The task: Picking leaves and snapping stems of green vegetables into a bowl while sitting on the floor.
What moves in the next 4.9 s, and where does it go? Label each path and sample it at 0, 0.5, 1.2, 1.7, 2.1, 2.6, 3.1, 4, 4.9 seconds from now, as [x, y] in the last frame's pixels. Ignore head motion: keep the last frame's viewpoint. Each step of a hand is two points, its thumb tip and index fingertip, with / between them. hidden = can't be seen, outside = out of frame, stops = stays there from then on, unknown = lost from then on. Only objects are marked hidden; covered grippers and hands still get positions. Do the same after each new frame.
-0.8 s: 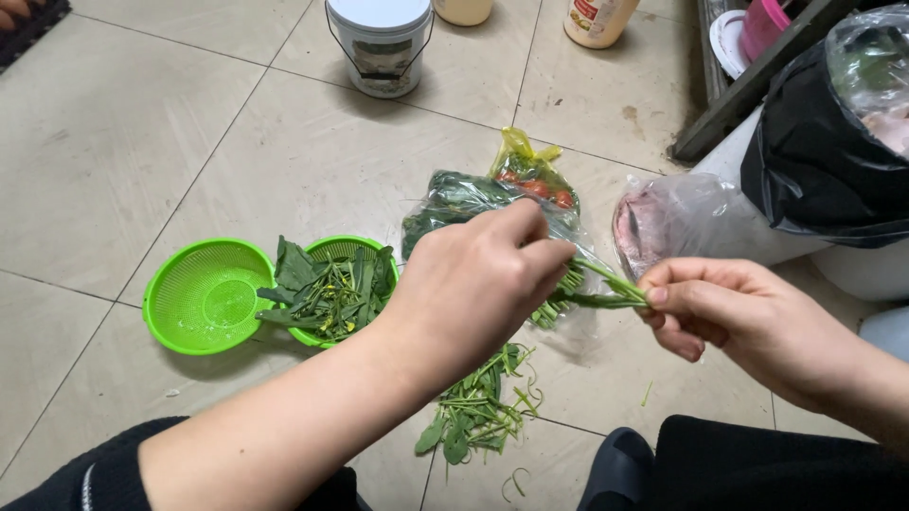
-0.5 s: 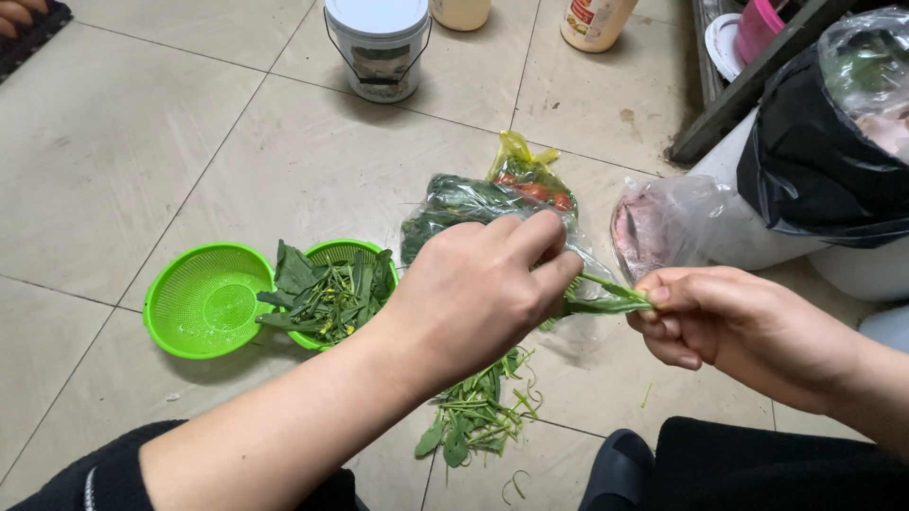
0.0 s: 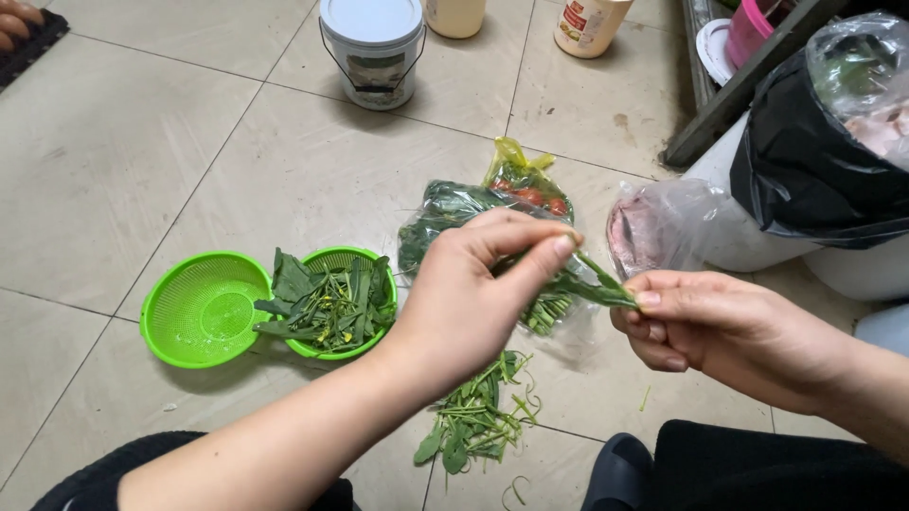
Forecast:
green vegetable stem: [587, 264] [508, 242] [589, 282] [589, 274] [573, 258] [510, 249] [584, 287] [587, 282] [403, 230]
left hand: [560, 251]/[574, 244] [500, 214]/[519, 201] [558, 284]/[581, 276] [568, 285]/[579, 274] [556, 246]/[570, 240] [509, 236]/[529, 223] [552, 294]/[569, 282] [572, 287]/[582, 279] [386, 207]/[399, 206]
right hand: [649, 297]/[626, 324] [612, 366]/[584, 354] [608, 280]/[596, 307] [611, 275]/[602, 294] [621, 274]/[604, 282] [609, 326]/[614, 339] [611, 290]/[591, 300] [609, 284]/[598, 298] [640, 310]/[626, 337]

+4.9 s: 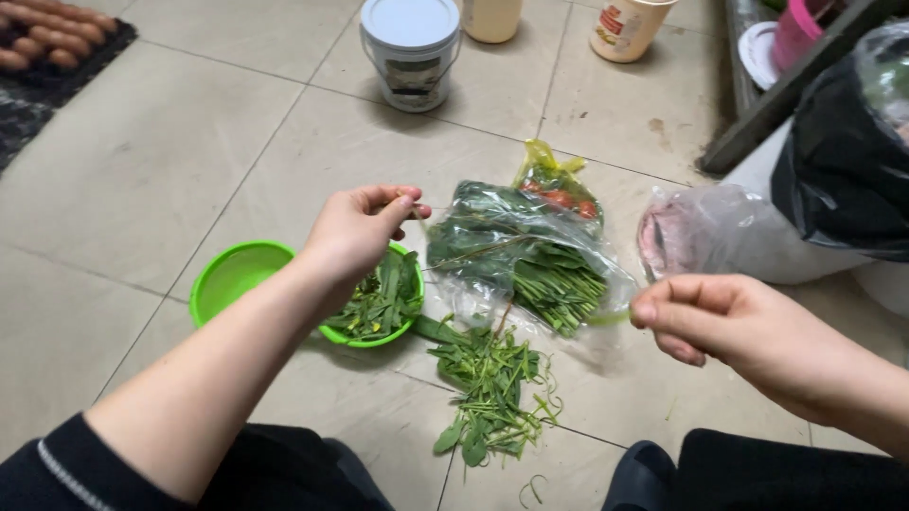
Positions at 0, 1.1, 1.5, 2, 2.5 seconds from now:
clear plastic bag of leafy greens: [523, 255] [523, 255] [523, 255] [528, 224] [528, 210]
left hand: [407, 202]/[420, 202] [336, 263]/[341, 259] [433, 313]/[456, 308] [471, 259]/[486, 238] [486, 258]/[498, 250]
right hand: [650, 309]/[635, 336] [641, 421]/[634, 410] [594, 355]/[590, 348] [589, 262]/[585, 236] [551, 277]/[555, 280]

